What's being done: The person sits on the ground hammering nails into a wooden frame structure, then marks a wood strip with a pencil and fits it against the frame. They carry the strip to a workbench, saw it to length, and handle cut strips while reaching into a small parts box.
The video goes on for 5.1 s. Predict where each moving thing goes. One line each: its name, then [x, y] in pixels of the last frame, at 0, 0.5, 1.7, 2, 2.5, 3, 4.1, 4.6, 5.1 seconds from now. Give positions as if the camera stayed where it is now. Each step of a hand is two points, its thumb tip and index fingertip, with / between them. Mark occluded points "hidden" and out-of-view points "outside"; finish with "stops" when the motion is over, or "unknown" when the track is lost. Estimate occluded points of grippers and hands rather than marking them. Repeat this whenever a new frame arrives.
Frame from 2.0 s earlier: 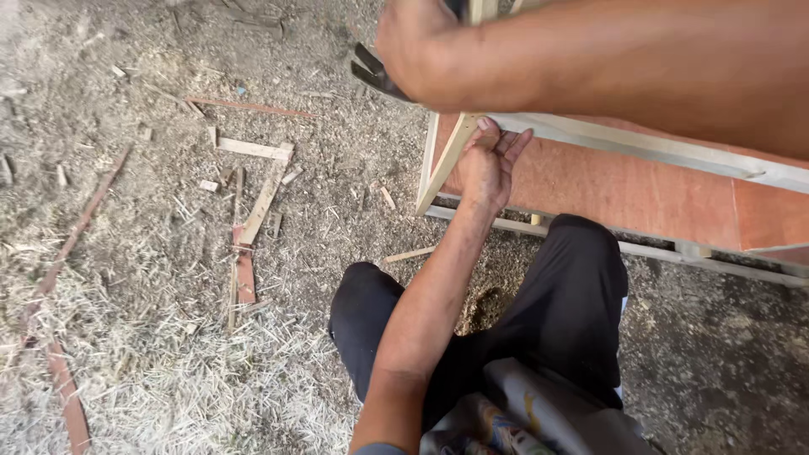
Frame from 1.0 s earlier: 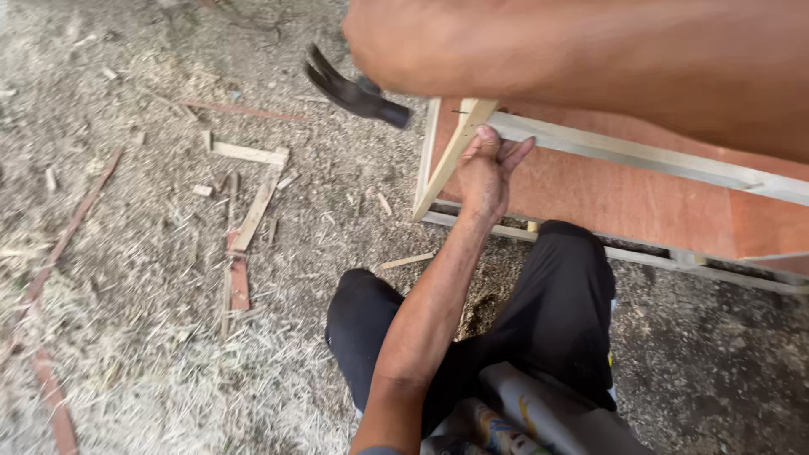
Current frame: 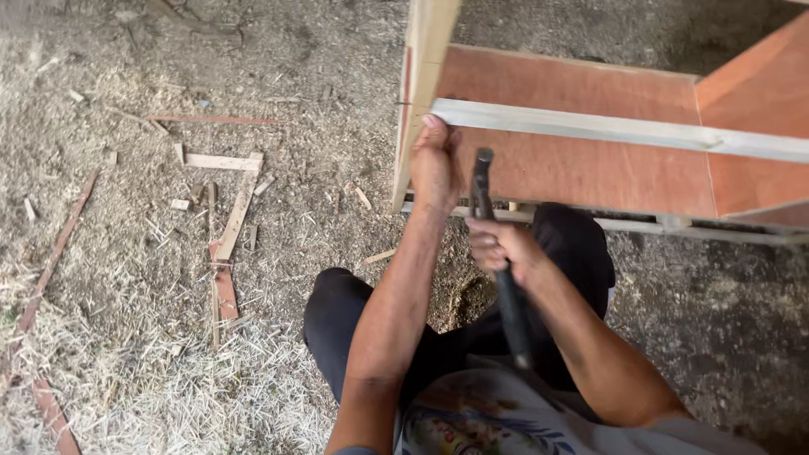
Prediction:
claw hammer with black grip: [497, 253] [474, 239] [460, 234] [457, 231] [459, 235] [461, 236] [507, 220] [496, 241] [487, 231]
left hand: [430, 117]/[450, 103] [419, 112]/[439, 101] [415, 110]/[433, 101] [409, 110]/[429, 103] [409, 117]/[429, 105] [413, 113]/[433, 101] [454, 90]/[462, 103] [425, 106]/[449, 102] [427, 108]/[449, 107]
right hand: [470, 221]/[479, 229] [448, 208]/[455, 212] [437, 203]/[441, 206] [435, 201]/[445, 208] [437, 207]/[448, 215] [442, 207]/[451, 214] [484, 218]/[488, 226] [480, 209]/[485, 220] [472, 189]/[474, 201]

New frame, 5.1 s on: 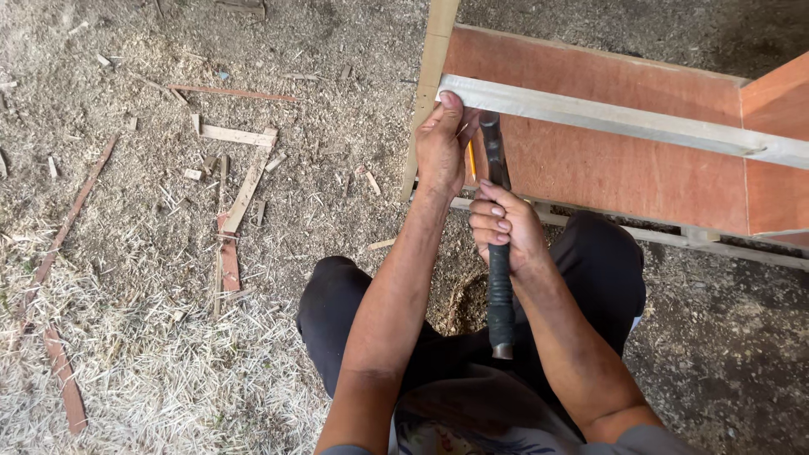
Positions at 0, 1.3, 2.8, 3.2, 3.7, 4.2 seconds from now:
claw hammer with black grip: [498, 227] [506, 182] [491, 232] [491, 231] [508, 244] [495, 239]
left hand: [447, 95]/[471, 96] [401, 110]/[465, 84] [436, 107]/[467, 97] [437, 103]/[467, 92] stops
right hand: [487, 183]/[488, 195] [494, 177]/[498, 165] [483, 194]/[485, 203] [485, 191]/[484, 200] [487, 198]/[496, 210] [480, 198]/[483, 207]

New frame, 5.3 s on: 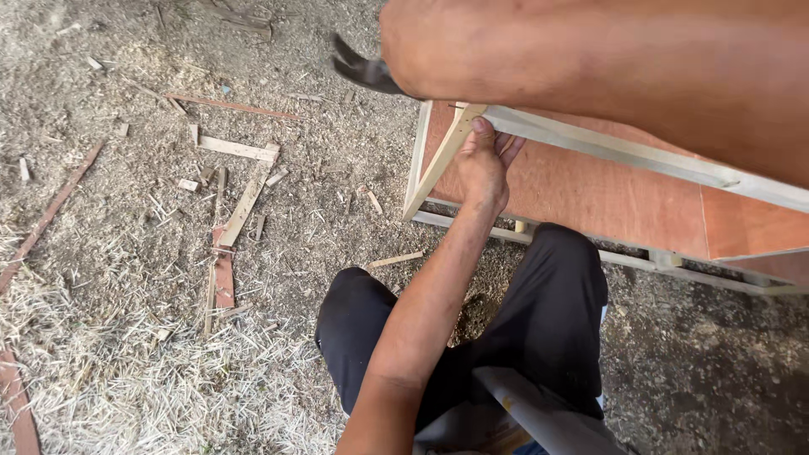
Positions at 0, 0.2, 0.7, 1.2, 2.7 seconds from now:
claw hammer with black grip: [373, 73] [408, 83] [414, 78] [328, 40] hidden
left hand: [478, 120]/[502, 114] [495, 117]/[518, 113] [496, 119]/[519, 118] [497, 120]/[522, 118] [518, 121]/[535, 122]
right hand: [466, 62]/[473, 46] [430, 56]/[435, 40] [413, 51]/[417, 36] [420, 53]/[423, 39] [422, 54]/[422, 40]

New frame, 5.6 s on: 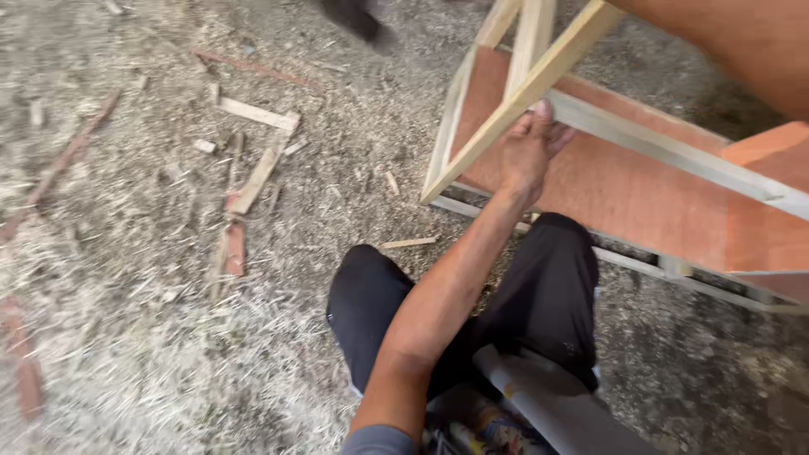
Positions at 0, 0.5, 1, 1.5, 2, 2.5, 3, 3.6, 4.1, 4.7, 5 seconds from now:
claw hammer with black grip: [354, 18] [449, 50] [672, 176] [648, 194] [603, 223] [531, 257] [569, 283] [564, 274] [622, 324] [529, 255] [554, 217]
left hand: [541, 107]/[562, 113] [564, 104]/[559, 100] [511, 65]/[510, 90] [489, 76]/[480, 100] [484, 78]/[481, 96] [476, 151]/[482, 150] [501, 267]/[503, 262] [501, 277]/[501, 274] [490, 306]/[484, 298] [474, 258]/[475, 257] [460, 204]/[462, 206]
right hand: [466, 40]/[463, 27] [477, 45]/[476, 29] [585, 157]/[592, 176] [547, 185]/[552, 199] [527, 218]/[530, 234] [489, 241]/[487, 259] [498, 266]/[492, 262] [537, 264]/[520, 253] [529, 276]/[511, 268] [499, 241]/[485, 245] [493, 187]/[487, 198]

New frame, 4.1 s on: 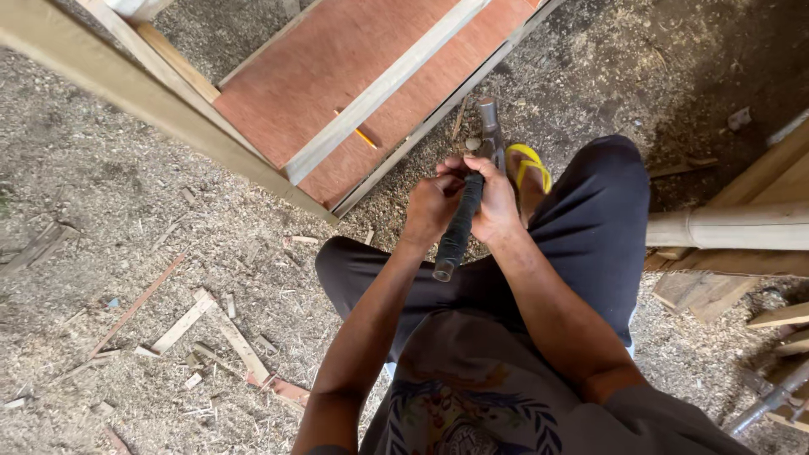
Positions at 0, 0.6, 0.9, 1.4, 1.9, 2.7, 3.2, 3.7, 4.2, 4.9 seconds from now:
claw hammer with black grip: [474, 190] [424, 163] [417, 126] [416, 112] stops
yellow pencil: [359, 131] [359, 131] [359, 131] [359, 131] [359, 131] [374, 110] [384, 110] [381, 110] [374, 128] [374, 110]
small bunch of nails: hidden hidden hidden hidden hidden [372, 129] [367, 126] [362, 124] stops
left hand: [462, 191]/[457, 187] [437, 157]/[440, 154] [394, 131]/[398, 130] [382, 102]/[385, 105] [378, 107]/[378, 111] [374, 101]/[360, 90] [358, 103]/[342, 94] [365, 95]/[355, 86] [371, 128]/[372, 129] [373, 122]/[365, 126]
right hand: [463, 154]/[448, 160] [438, 135]/[434, 144] [402, 98]/[406, 110] [399, 72]/[415, 79] [373, 103]/[377, 78] [388, 97]/[390, 93] [387, 99]/[395, 99] [390, 106]/[390, 96] [385, 123]/[396, 116] [382, 101]/[385, 88]

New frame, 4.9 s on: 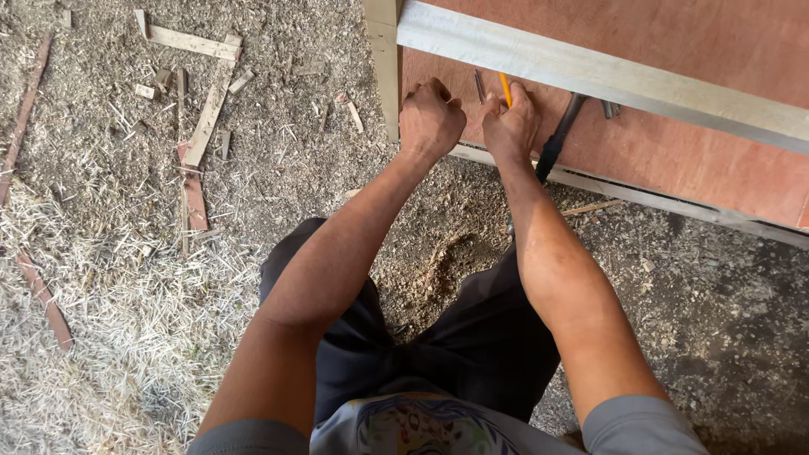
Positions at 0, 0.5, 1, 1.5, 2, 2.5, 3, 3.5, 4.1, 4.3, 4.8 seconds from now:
yellow pencil: [507, 92] [511, 81] [403, 118] [261, 166] outside hidden hidden hidden hidden hidden outside
left hand: [460, 97]/[447, 92] [489, 98]/[473, 88] [480, 195]/[449, 184] [392, 180]/[392, 188] [309, 176]/[324, 190] [135, 94]/[162, 116] outside outside outside outside outside
right hand: [489, 85]/[504, 75] [517, 80]/[519, 73] [430, 198]/[432, 194] [411, 180]/[415, 184] [312, 153]/[296, 150] [132, 31]/[136, 37] outside outside outside outside outside

